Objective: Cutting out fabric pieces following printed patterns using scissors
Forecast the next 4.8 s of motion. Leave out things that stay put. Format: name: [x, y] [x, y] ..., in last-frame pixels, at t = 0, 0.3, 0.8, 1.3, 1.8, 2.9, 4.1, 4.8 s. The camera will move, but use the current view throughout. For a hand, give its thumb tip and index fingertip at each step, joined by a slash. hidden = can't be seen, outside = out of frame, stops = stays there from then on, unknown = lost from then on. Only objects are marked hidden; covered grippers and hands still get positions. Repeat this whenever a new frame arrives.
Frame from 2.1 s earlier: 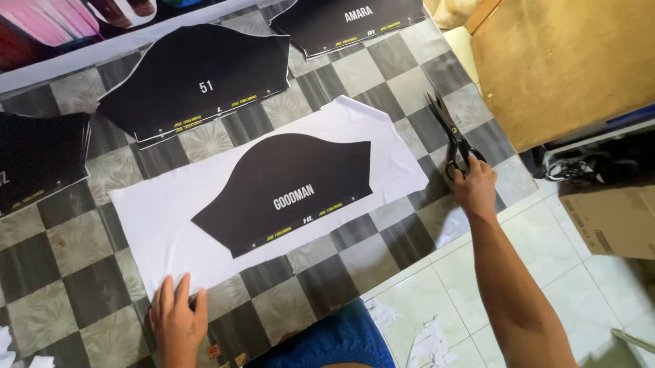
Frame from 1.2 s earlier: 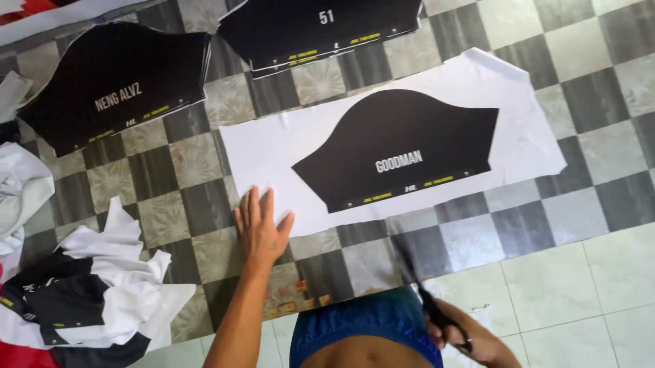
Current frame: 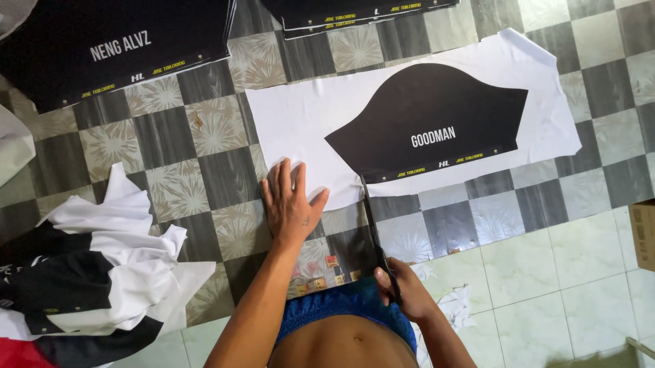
black tailor's scissors: [378, 247] [377, 248] [374, 237] [375, 235] [375, 236] [397, 215] [398, 211] [389, 206]
right hand: [374, 268]/[384, 282] [372, 272]/[382, 280] [372, 259]/[380, 275] [371, 256]/[380, 273] [368, 256]/[379, 269] [398, 232]/[407, 240] [401, 230]/[409, 237] [388, 227]/[401, 231]

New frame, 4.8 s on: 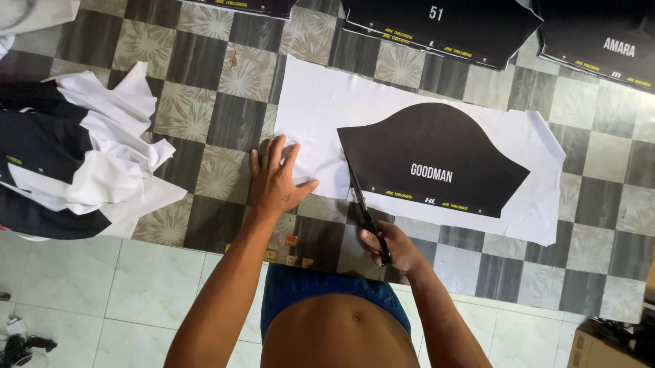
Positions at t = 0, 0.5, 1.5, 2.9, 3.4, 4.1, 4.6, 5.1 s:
black tailor's scissors: [366, 213] [361, 199] [349, 182] [498, 277] [500, 271] [498, 267] [493, 262] [477, 253]
left hand: [317, 183]/[297, 145] [317, 182]/[297, 145] [311, 183]/[294, 144] [391, 199]/[376, 175] [390, 200]/[375, 174] [389, 199]/[375, 174] [390, 203]/[375, 176] [387, 207]/[374, 176]
right hand: [357, 230]/[367, 240] [352, 210]/[359, 224] [341, 199]/[348, 214] [491, 301]/[491, 312] [492, 292]/[487, 300] [490, 290]/[489, 300] [484, 275]/[477, 292] [466, 256]/[458, 272]

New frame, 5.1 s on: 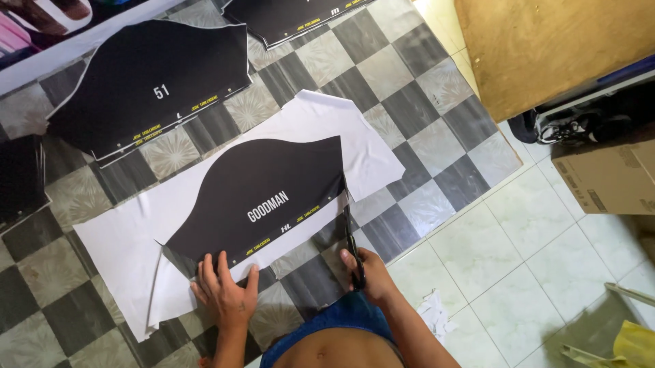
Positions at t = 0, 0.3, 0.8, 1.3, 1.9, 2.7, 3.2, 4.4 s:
black tailor's scissors: [351, 237] [348, 236] [347, 228] [345, 216] [345, 203] [348, 186] [395, 142] [380, 116]
left hand: [254, 267]/[222, 254] [253, 268]/[222, 255] [254, 268]/[223, 256] [252, 268]/[222, 255] [252, 267]/[221, 255] [252, 266]/[221, 254] [263, 245]/[236, 236] [339, 198]/[316, 200]
right hand: [342, 250]/[351, 264] [338, 250]/[350, 266] [338, 242]/[344, 258] [333, 232]/[342, 246] [335, 216]/[345, 235] [337, 198]/[350, 211] [411, 158]/[426, 158] [403, 122]/[411, 115]

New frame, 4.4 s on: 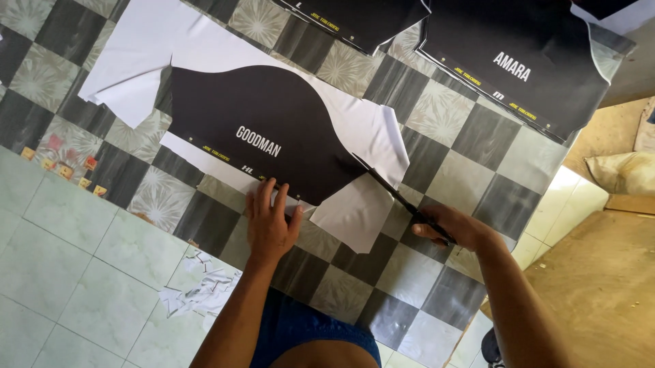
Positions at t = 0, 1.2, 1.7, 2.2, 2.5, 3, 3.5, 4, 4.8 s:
black tailor's scissors: [406, 203] [402, 204] [395, 201] [390, 198] [387, 197] [378, 193] [367, 189] [356, 185] [342, 166]
right hand: [410, 230]/[424, 234] [404, 233]/[419, 236] [398, 228]/[413, 232] [391, 225]/[405, 229] [386, 226]/[400, 229] [375, 219]/[392, 227] [357, 211]/[374, 219] [346, 202]/[365, 213] [332, 182]/[351, 199]

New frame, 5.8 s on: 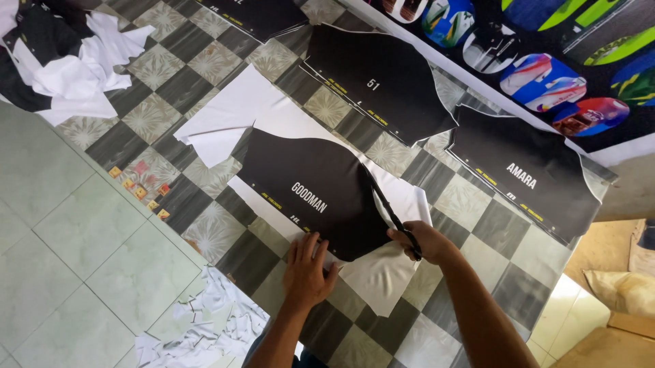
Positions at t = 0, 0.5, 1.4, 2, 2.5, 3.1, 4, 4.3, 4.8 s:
black tailor's scissors: [392, 215] [396, 205] [399, 196] [395, 192] [392, 183] [390, 174] [388, 162] [390, 160] [387, 153]
right hand: [388, 233]/[401, 242] [394, 223]/[405, 227] [399, 214]/[414, 218] [395, 208]/[409, 210] [395, 201]/[408, 201] [396, 192]/[411, 193] [402, 178]/[409, 176] [400, 176]/[409, 173] [397, 171]/[411, 164]

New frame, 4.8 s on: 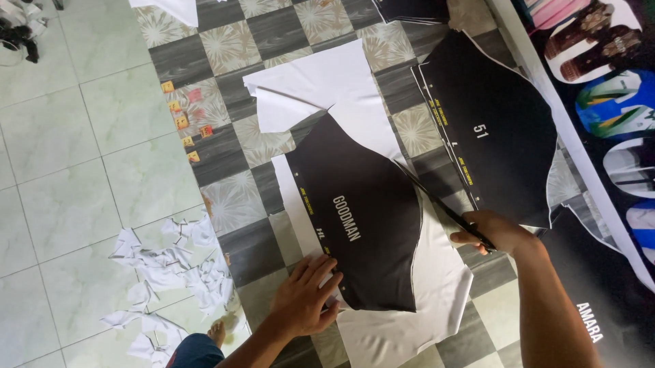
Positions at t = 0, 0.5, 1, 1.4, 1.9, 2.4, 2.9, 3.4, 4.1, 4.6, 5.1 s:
black tailor's scissors: [451, 213] [447, 205] [446, 201] [443, 196] [447, 190] [443, 184] [436, 182] [432, 178] [416, 177] [407, 180] [402, 179]
right hand: [452, 238]/[473, 241] [453, 229]/[463, 229] [453, 226]/[464, 223] [451, 219]/[466, 218] [456, 210]/[469, 207] [452, 207]/[473, 202] [444, 204]/[458, 202] [438, 200]/[451, 198] [423, 201]/[434, 197] [411, 206]/[422, 205] [403, 205]/[415, 205]

